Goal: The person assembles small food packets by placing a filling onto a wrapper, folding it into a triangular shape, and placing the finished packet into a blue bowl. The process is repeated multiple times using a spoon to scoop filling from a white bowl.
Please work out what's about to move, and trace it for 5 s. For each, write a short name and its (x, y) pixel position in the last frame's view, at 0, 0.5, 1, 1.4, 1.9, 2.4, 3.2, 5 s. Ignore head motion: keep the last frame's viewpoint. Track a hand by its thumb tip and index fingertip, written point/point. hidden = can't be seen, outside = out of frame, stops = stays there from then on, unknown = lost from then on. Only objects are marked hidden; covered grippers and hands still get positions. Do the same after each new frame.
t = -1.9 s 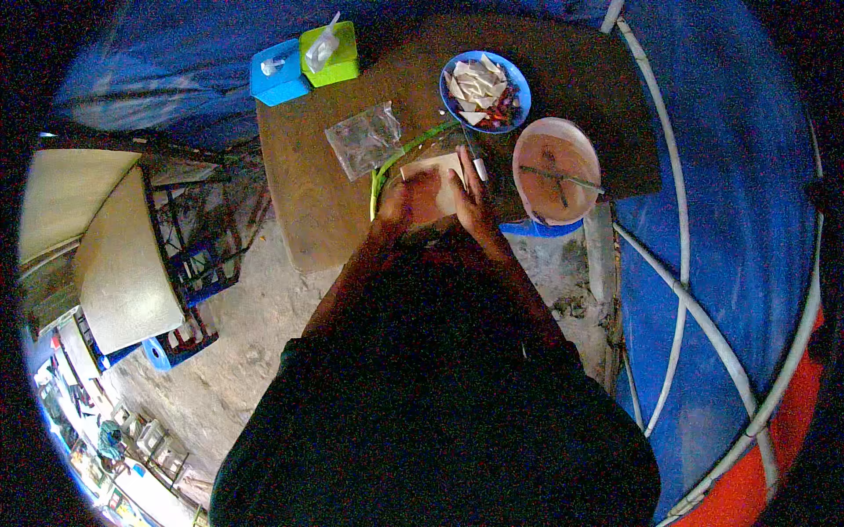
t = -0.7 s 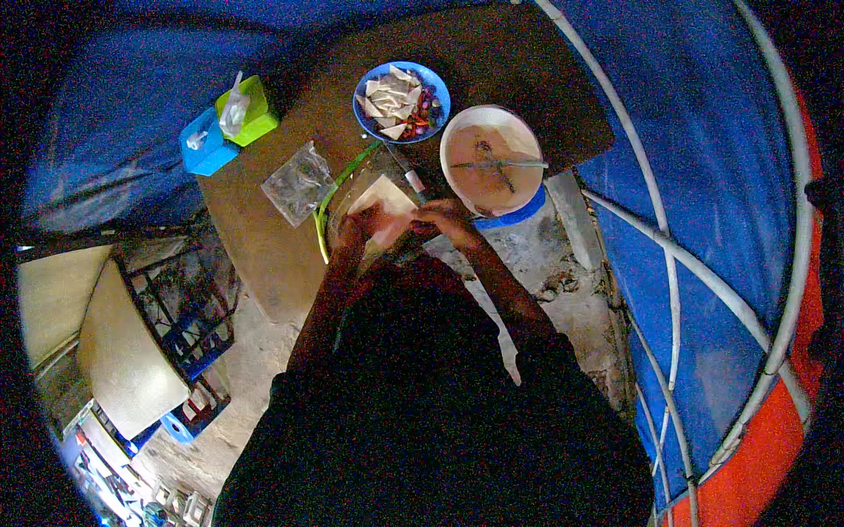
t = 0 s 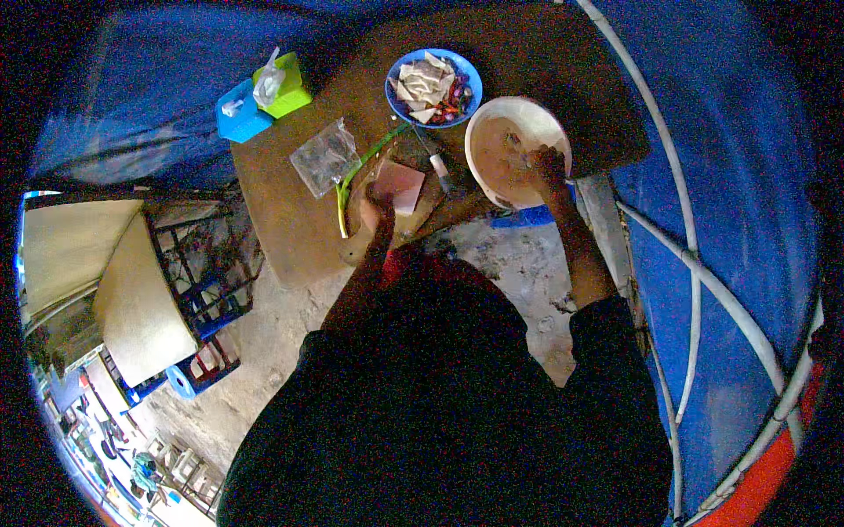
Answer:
knife with pale green handle: (520, 157) (541, 161) (553, 276) (452, 203) (442, 192) (445, 185) (444, 191) (399, 178)
left hand: (390, 190)/(373, 184) (412, 194)/(370, 165) (406, 194)/(373, 164) (415, 194)/(384, 164) (409, 210)/(382, 174) (392, 206)/(374, 185) (394, 210)/(371, 186) (416, 196)/(389, 169)
right hand: (527, 168)/(532, 155) (546, 183)/(553, 172) (538, 262)/(542, 251) (455, 212)/(455, 197) (454, 203)/(452, 194) (451, 189)/(449, 181) (450, 200)/(446, 192) (405, 198)/(404, 179)

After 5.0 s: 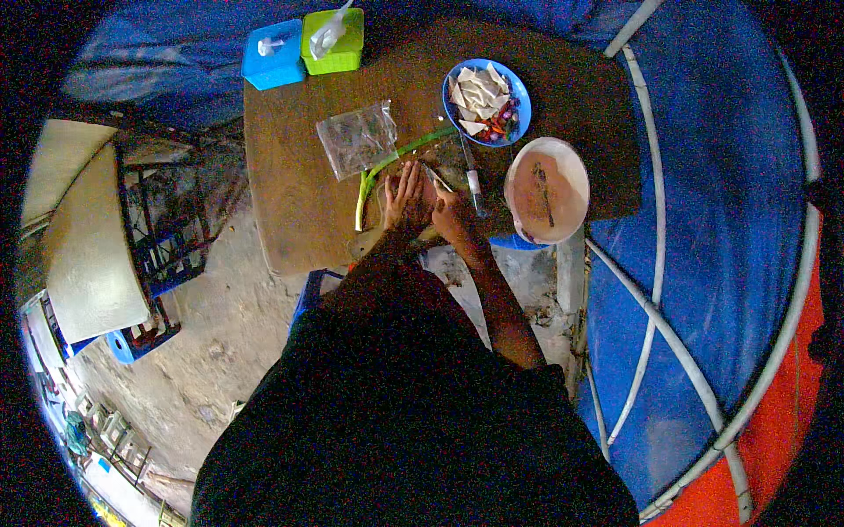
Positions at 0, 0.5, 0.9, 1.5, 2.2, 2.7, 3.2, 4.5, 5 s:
knife with pale green handle: (439, 182) (426, 186) (421, 191) (422, 194) (422, 196) stops
left hand: (437, 199)/(419, 165) (418, 190)/(418, 163) (416, 186)/(415, 160) (419, 187)/(415, 159) (407, 177)/(412, 151) (408, 185)/(413, 151) (409, 193)/(417, 151) stops
right hand: (432, 201)/(433, 181) (425, 207)/(425, 183) (419, 217)/(425, 190) (412, 222)/(427, 190) (412, 221)/(428, 191) (415, 220)/(427, 190) (415, 220)/(428, 191) (412, 226)/(425, 199) (412, 232)/(424, 206)

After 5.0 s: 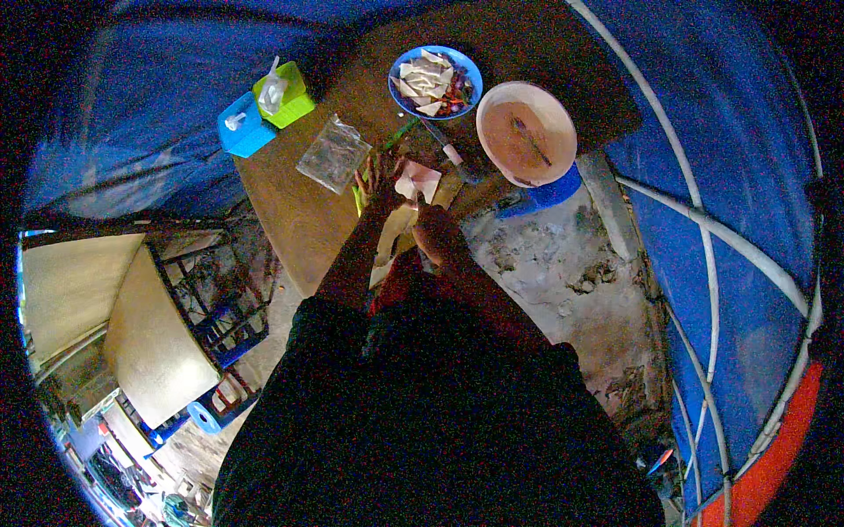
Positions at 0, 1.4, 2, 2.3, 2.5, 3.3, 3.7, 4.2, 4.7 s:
knife with pale green handle: (418, 195) (428, 211) (430, 219) (432, 224) (430, 222) (431, 226) (433, 230) (449, 234) (441, 147)
left hand: (412, 197)/(400, 156) (413, 202)/(402, 156) (413, 202)/(401, 157) (415, 203)/(401, 156) (415, 206)/(402, 159) (412, 202)/(399, 159) (412, 201)/(397, 159) (421, 202)/(395, 160) (414, 192)/(379, 172)
right hand: (419, 226)/(422, 200) (431, 234)/(432, 209) (434, 239)/(432, 217) (432, 246)/(432, 222) (434, 238)/(438, 220) (435, 253)/(434, 230) (439, 245)/(441, 227) (457, 251)/(459, 238) (423, 186)/(431, 158)

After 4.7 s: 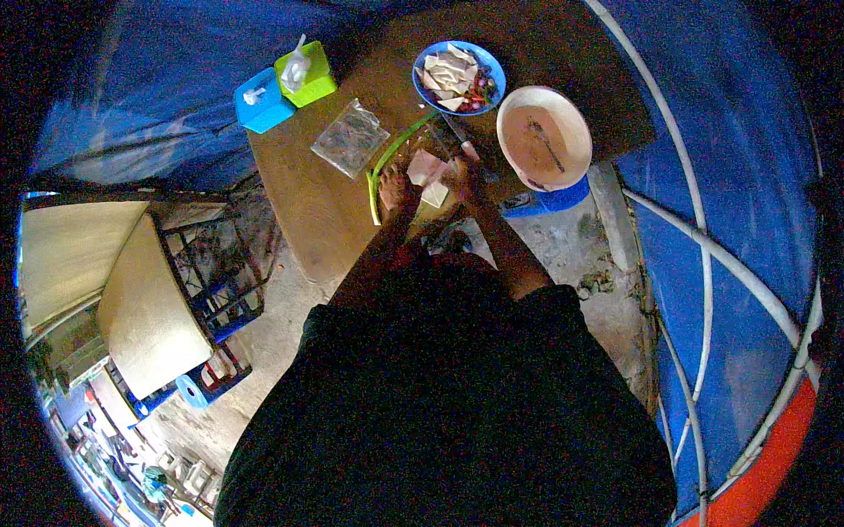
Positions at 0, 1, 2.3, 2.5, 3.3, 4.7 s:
knife with pale green handle: (458, 142) (460, 148) (501, 138) (478, 138) (450, 150) (453, 181)
stack of pale dough wrappers: (426, 173) (430, 174) (429, 186) (425, 188) (412, 185) (415, 174)
triangular stack of dough wrappers: hidden (448, 183) (481, 166) (462, 165) (434, 175) (435, 176)
left hand: (426, 184)/(392, 161) (426, 177)/(409, 152) (407, 180)/(401, 167) (404, 186)/(399, 175) (392, 180)/(405, 174) (411, 179)/(408, 175)
right hand: (437, 178)/(447, 151) (453, 172)/(457, 159) (488, 161)/(498, 164) (466, 157)/(475, 159) (439, 178)/(443, 172) (447, 181)/(437, 182)

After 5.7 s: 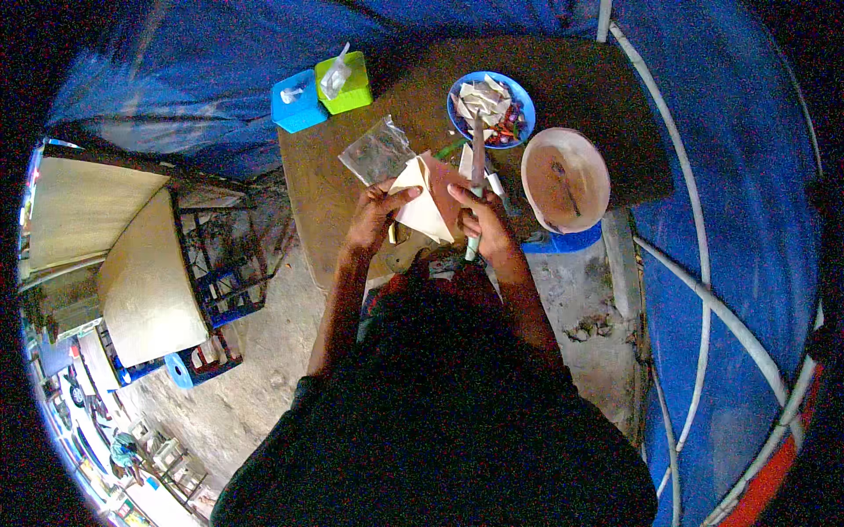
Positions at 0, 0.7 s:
knife with pale green handle: (477, 178) (529, 172)
stack of pale dough wrappers: (417, 199) (403, 179)
triangular stack of dough wrappers: (444, 192) (481, 168)
left hand: (412, 190)/(417, 184) (393, 173)/(398, 166)
right hand: (456, 191)/(451, 189) (496, 169)/(495, 164)

